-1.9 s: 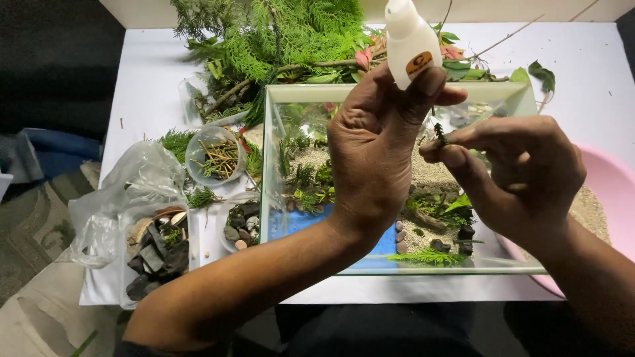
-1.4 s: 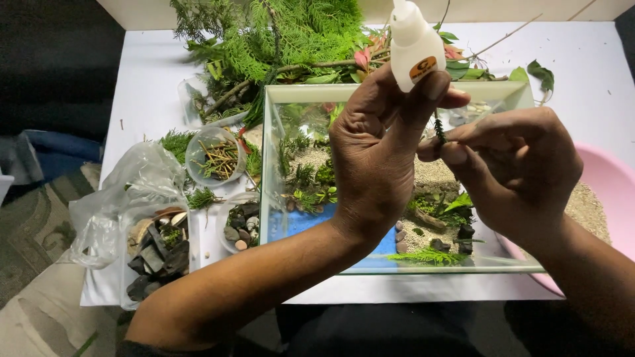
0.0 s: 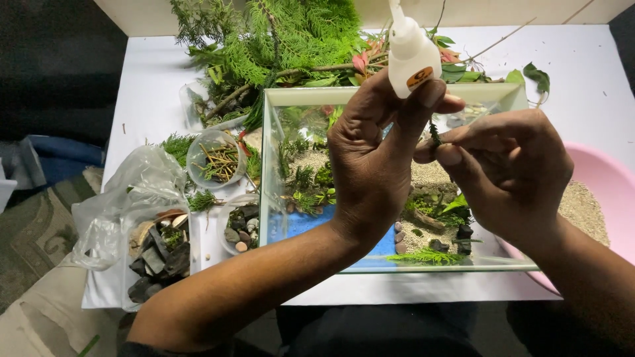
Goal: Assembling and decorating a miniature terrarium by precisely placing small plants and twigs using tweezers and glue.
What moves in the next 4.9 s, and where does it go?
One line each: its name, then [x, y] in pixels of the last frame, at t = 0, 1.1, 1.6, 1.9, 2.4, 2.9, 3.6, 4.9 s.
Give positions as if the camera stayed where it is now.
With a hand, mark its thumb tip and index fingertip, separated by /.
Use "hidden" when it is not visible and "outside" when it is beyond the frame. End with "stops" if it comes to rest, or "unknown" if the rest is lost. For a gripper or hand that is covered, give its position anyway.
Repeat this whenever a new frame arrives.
white glue bottle with orange label: [413, 60] [426, 70] [425, 69] [422, 67] [412, 64] stops
left hand: [433, 91]/[433, 79] [444, 104]/[439, 70] [444, 105]/[436, 73] [441, 104]/[435, 70] [434, 97]/[429, 70] stops
right hand: [445, 153]/[470, 137] [449, 155]/[476, 128] [448, 157]/[477, 127] [454, 157]/[460, 150] [433, 157]/[437, 157] [432, 155]/[429, 160] [434, 155]/[435, 157] [433, 156]/[434, 154]

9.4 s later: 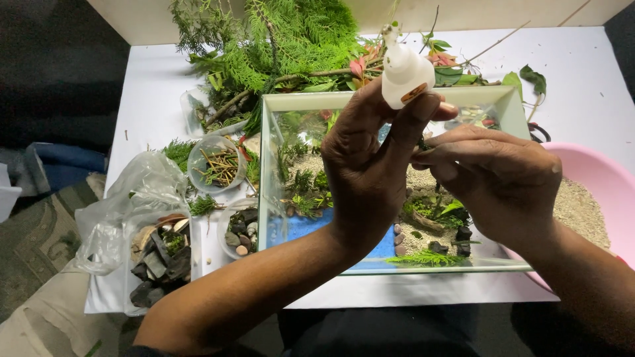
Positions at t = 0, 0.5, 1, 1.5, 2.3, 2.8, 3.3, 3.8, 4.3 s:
white glue bottle with orange label: [407, 76] [407, 76] [405, 75] [405, 75] [396, 73] [387, 71] [403, 87] [390, 175] [435, 176]
small dark green plant sprig: [422, 145] [422, 145] [420, 145] [419, 146] [417, 145] [413, 145] [497, 107] [489, 124] [427, 153]
left hand: [427, 107]/[424, 88] [427, 105]/[426, 86] [426, 105]/[422, 81] [428, 107]/[419, 82] [422, 104]/[422, 94] [413, 100]/[416, 95] [416, 121]/[420, 104] [386, 204]/[394, 192] [427, 208]/[438, 190]
right hand: [430, 164]/[430, 159] [431, 164]/[432, 157] [432, 168]/[429, 160] [434, 176]/[428, 159] [425, 178]/[422, 162] [419, 177]/[413, 164] [489, 142]/[480, 125] [493, 164]/[483, 137] [434, 195]/[462, 178]

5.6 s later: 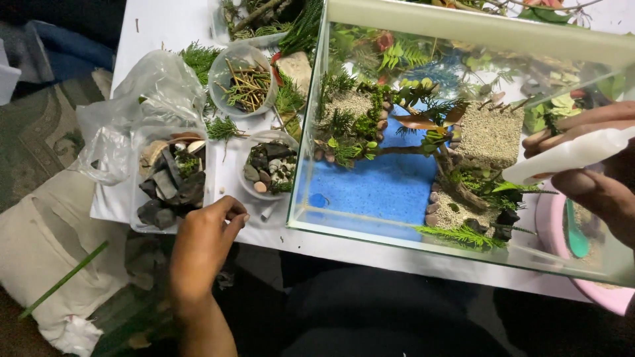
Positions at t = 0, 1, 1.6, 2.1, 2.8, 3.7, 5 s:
white glue bottle with orange label: [570, 155] [534, 163] [520, 160] [505, 166] [499, 172] [548, 153] [536, 168]
small dark green plant sprig: hidden [526, 137] [512, 134] hidden hidden hidden [563, 109]
small white glue cap: [268, 211] [268, 215] [258, 226] [432, 161] [570, 98] [588, 103] [481, 144]
left hand: [247, 220]/[242, 216] [270, 221]/[263, 214] [253, 237]/[259, 217] [405, 175]/[436, 147] [573, 116]/[573, 98] [599, 128]/[601, 102] [521, 187]/[544, 134]
right hand: [563, 172]/[546, 146] [529, 185]/[528, 154] [521, 186]/[540, 158] [508, 192]/[511, 157] [499, 193]/[510, 161] [550, 164]/[561, 128] [567, 160]/[556, 138]

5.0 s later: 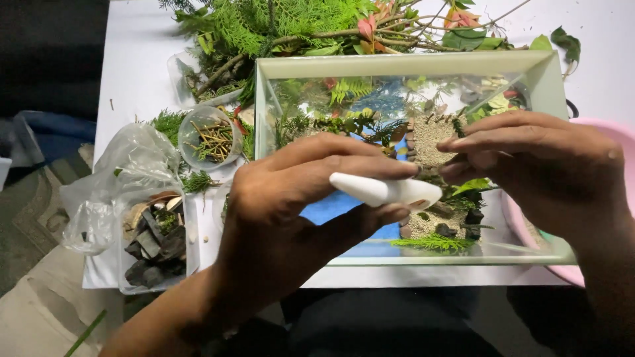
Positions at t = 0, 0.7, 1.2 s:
white glue bottle with orange label: [407, 193] [246, 301] hidden
small dark green plant sprig: [458, 129] [453, 170] hidden
small white glue cap: [352, 184] [218, 319] hidden
left hand: [403, 209]/[403, 167] [244, 321]/[248, 296] [270, 277]/[269, 261]
right hand: [474, 170]/[460, 153] [473, 198]/[465, 149] [487, 196]/[484, 158]

